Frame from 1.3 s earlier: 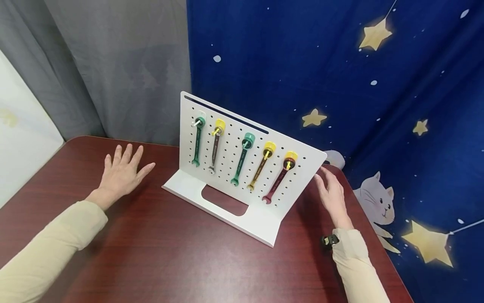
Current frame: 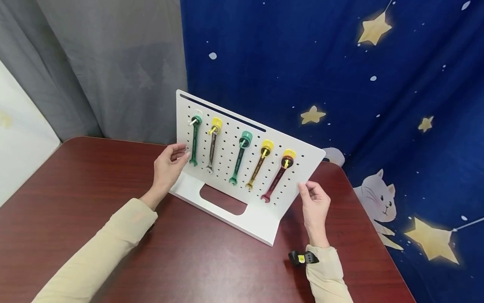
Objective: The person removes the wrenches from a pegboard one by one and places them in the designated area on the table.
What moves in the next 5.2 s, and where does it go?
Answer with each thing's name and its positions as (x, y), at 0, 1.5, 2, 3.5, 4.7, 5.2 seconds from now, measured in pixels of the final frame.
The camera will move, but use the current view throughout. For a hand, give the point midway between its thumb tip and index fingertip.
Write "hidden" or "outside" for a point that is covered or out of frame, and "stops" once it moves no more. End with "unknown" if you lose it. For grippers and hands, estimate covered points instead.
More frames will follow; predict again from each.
green combination wrench: (194, 141) (196, 142) (197, 146) (187, 155) (180, 155) (173, 154)
left hand: (182, 150) (190, 146) (193, 149) (184, 156) (177, 153) (170, 151)

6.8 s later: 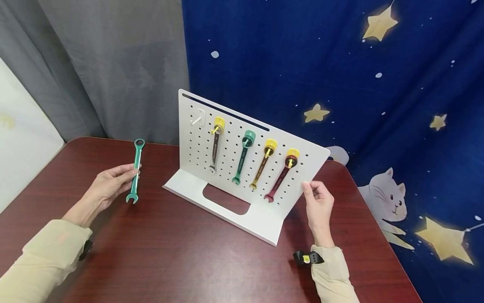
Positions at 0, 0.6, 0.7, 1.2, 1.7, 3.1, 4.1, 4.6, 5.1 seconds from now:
green combination wrench: (136, 172) (137, 181) (136, 183) (135, 185) stops
left hand: (133, 169) (134, 178) (135, 179) (132, 181) (133, 183) (132, 186) stops

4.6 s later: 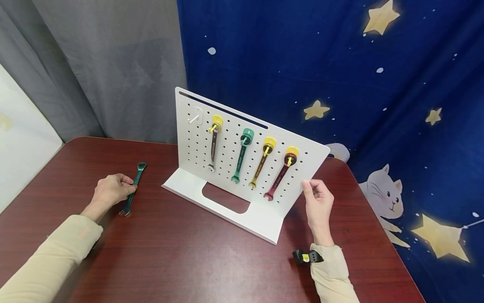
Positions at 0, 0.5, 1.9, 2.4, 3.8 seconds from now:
left hand: (129, 187) (129, 186) (188, 157) (201, 155) (208, 154)

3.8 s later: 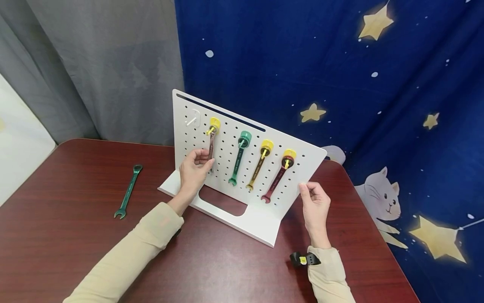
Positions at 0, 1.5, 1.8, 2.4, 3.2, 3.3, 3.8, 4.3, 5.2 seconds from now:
silver combination wrench: (211, 151) (210, 157) (209, 159) (206, 162) (202, 168) (202, 168) (195, 165) (182, 169) (159, 177)
left hand: (206, 156) (205, 163) (204, 165) (201, 168) (196, 174) (195, 173) (189, 170) (176, 173) (154, 180)

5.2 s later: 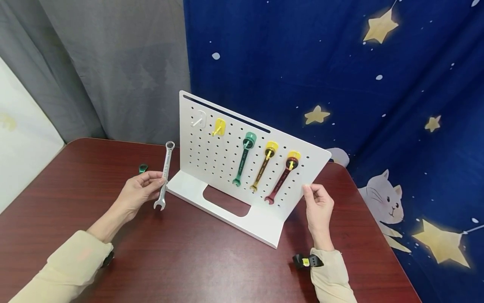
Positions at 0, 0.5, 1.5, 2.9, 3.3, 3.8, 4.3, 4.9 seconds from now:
silver combination wrench: (165, 176) (152, 179) (128, 184) (120, 190) stops
left hand: (160, 179) (147, 182) (124, 186) (114, 190) stops

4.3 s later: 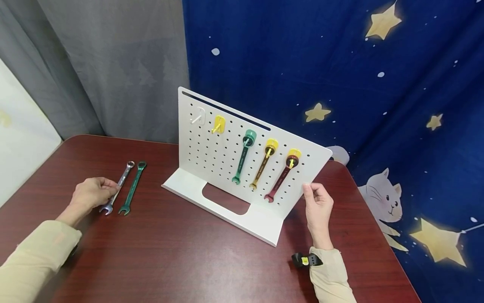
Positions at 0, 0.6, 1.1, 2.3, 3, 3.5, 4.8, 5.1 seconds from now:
left hand: (112, 189) (111, 190) (111, 190) (131, 171) (174, 170) (195, 170) (230, 168) (234, 168)

